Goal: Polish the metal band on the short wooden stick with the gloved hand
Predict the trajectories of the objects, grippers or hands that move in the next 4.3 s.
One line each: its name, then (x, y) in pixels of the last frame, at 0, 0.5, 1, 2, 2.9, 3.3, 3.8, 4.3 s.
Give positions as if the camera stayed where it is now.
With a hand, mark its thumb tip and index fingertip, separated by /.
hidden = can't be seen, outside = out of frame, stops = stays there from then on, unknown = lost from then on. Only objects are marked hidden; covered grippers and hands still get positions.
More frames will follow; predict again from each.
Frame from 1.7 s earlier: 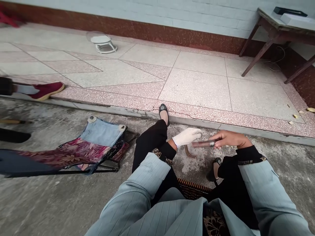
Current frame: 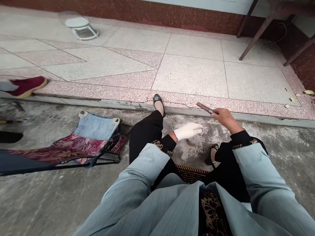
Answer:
short wooden stick with metal band: (207, 109) (200, 139) (203, 109) (198, 120) (203, 135) (205, 110) (204, 124) (201, 116)
left hand: (202, 130)/(201, 133) (198, 125)/(200, 126) (202, 129)/(201, 131) (201, 124)/(201, 128) (198, 120)/(199, 123) (198, 124)/(199, 127) (203, 132)/(203, 133) (202, 127)/(201, 132)
right hand: (212, 115)/(212, 115) (210, 137)/(213, 139) (209, 116)/(210, 118) (207, 126)/(205, 126) (210, 135)/(211, 136) (212, 119)/(211, 121) (210, 127)/(212, 128) (208, 121)/(208, 124)

